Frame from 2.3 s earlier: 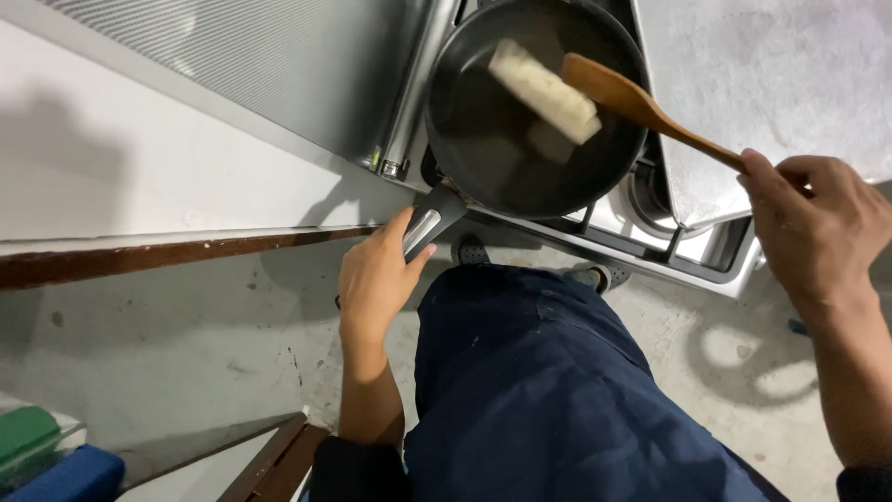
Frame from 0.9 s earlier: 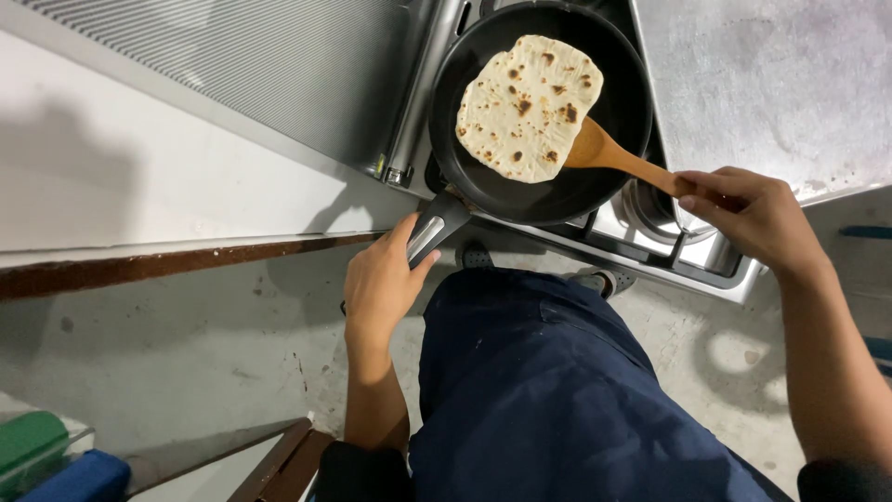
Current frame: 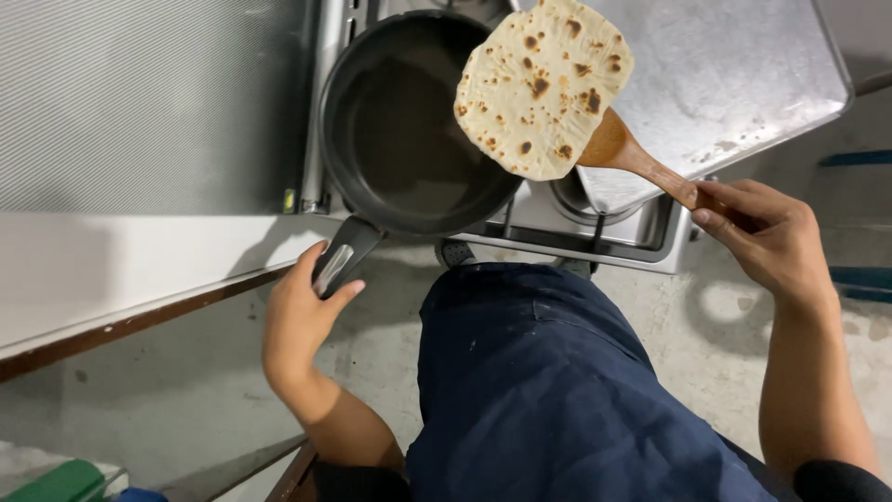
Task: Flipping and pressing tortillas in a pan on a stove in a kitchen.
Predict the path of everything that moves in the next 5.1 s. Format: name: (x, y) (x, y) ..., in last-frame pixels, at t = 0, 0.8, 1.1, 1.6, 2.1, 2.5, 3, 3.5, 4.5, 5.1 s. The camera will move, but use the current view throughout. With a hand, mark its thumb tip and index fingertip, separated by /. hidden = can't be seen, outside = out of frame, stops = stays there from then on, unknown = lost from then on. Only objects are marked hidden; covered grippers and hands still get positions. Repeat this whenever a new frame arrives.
wooden spatula: (652, 170) (829, 143) (822, 164) (881, 181) outside outside outside outside outside outside
cooked tortilla with brown spots: (541, 89) (753, 45) (606, 196) stops
left hand: (363, 284)/(325, 243) (350, 265)/(312, 229) (460, 309)/(447, 266) (646, 310)/(638, 283) (777, 53)/(768, 29) outside outside outside outside outside
right hand: (695, 216)/(698, 185) (861, 221)/(872, 202) (842, 245)/(859, 222) (881, 251)/outside outside outside outside outside outside outside

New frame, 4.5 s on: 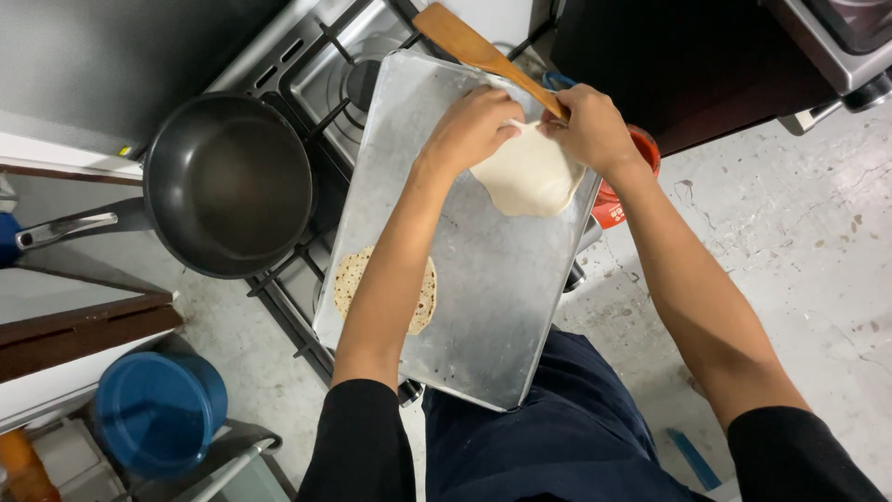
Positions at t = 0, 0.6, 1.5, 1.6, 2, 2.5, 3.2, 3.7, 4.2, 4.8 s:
wooden spatula: (519, 77) (506, 103) (499, 168) (499, 152) (502, 136) (513, 155) (542, 176) (546, 234) (545, 255) (541, 203)
pale raw tortilla: (527, 169) (517, 183) (502, 191) (492, 190) (495, 192) (501, 198) (497, 200) (532, 202) (525, 205) (507, 238)
left hand: (518, 129)/(518, 118) (492, 166)/(501, 157) (458, 199)/(469, 186) (458, 192)/(468, 169) (458, 163)/(462, 152) (463, 183)/(460, 165) (487, 225)/(472, 216) (496, 264)/(488, 247) (492, 258)/(495, 229) (473, 239)/(464, 228)
right hand: (541, 132)/(554, 118) (543, 151)/(547, 128) (530, 196)/(537, 177) (529, 186)/(538, 172) (524, 173)/(540, 159) (534, 189)/(549, 175) (549, 203)/(567, 194) (567, 239)/(574, 229) (570, 259)/(569, 245) (538, 248)/(559, 241)

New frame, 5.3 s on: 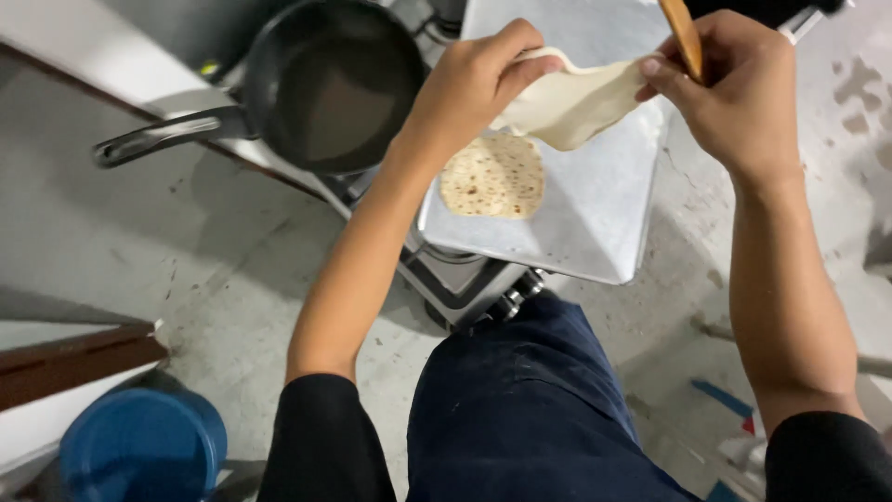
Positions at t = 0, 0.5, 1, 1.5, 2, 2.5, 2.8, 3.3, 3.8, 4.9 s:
wooden spatula: (680, 22) (520, 6) outside outside (545, 82) (427, 29) (399, 23) (371, 18) (419, 105) outside
pale raw tortilla: (574, 100) (347, 59) (352, 86) (357, 68) (335, 51) (335, 51) (335, 51) (342, 56) (378, 79) (391, 81)
left hand: (554, 65)/(536, 56) (297, 24)/(282, 19) (280, 56)/(257, 44) outside (121, 191)/(109, 182) (206, 102)/(182, 71) (208, 103)/(192, 83) (220, 121)/(198, 97) (221, 121)/(198, 97) (222, 103)/(204, 86)

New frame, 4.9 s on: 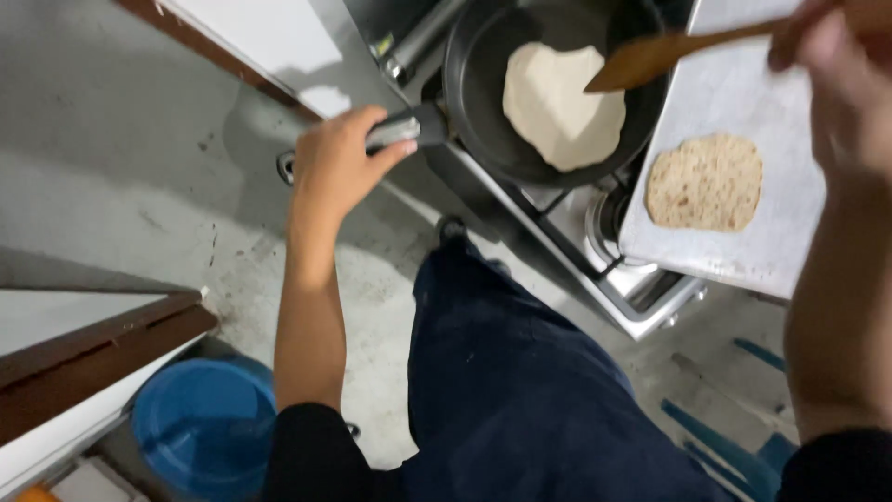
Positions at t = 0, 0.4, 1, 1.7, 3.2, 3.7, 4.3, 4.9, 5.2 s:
wooden spatula: (650, 33) outside outside outside (558, 19) (571, 41) (572, 106) (589, 142) (603, 161)
pale raw tortilla: (563, 106) (563, 106) (558, 108) (544, 97) (525, 107) (522, 101) (530, 102) (533, 110) (540, 120)
left hand: (411, 142)/(383, 120) (407, 147)/(376, 125) (409, 149)/(379, 118) (407, 154)/(377, 125) (400, 156)/(374, 129) stops

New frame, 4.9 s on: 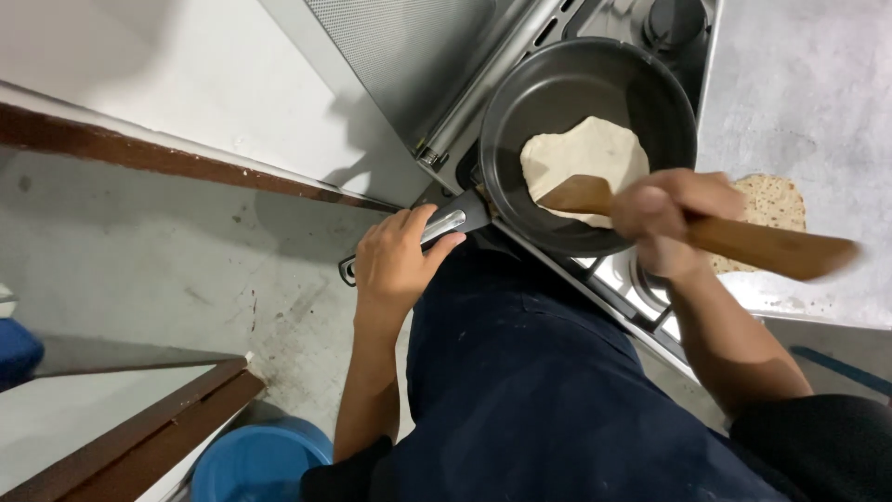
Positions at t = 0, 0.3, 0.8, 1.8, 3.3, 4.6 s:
wooden spatula: (662, 222) (665, 220) (669, 223) (703, 224) (680, 114) (677, 178)
pale raw tortilla: (584, 169) (585, 166) (584, 163) (584, 164) (575, 115) (586, 122)
right hand: (643, 183)/(642, 218) (649, 202)/(655, 224) (666, 199)/(678, 235) (710, 212)/(700, 227) (727, 46)/(709, 92) (671, 147)/(680, 189)

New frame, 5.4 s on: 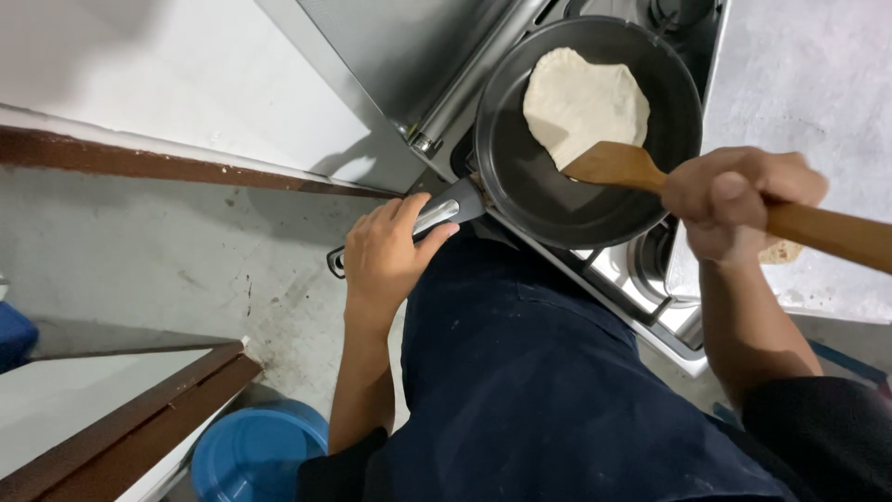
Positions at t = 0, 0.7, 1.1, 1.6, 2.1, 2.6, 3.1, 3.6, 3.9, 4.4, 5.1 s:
wooden spatula: (704, 199) (720, 203) (729, 166) (674, 175) (635, 187) (653, 201) (670, 207) (704, 222) (718, 217) (728, 228) (691, 222)
pale raw tortilla: (585, 112) (588, 120) (586, 122) (571, 146) (567, 114) (570, 114) (573, 116) (576, 122) (578, 125) (574, 132) (578, 123)
right hand: (705, 173)/(703, 209) (736, 182)/(745, 219) (783, 120)/(767, 168) (686, 119)/(679, 165) (639, 159)/(638, 191) (632, 178)/(640, 204) (666, 192)/(660, 214) (704, 203)/(688, 223) (731, 200)/(721, 230) (752, 206)/(750, 235) (680, 202)/(679, 233)

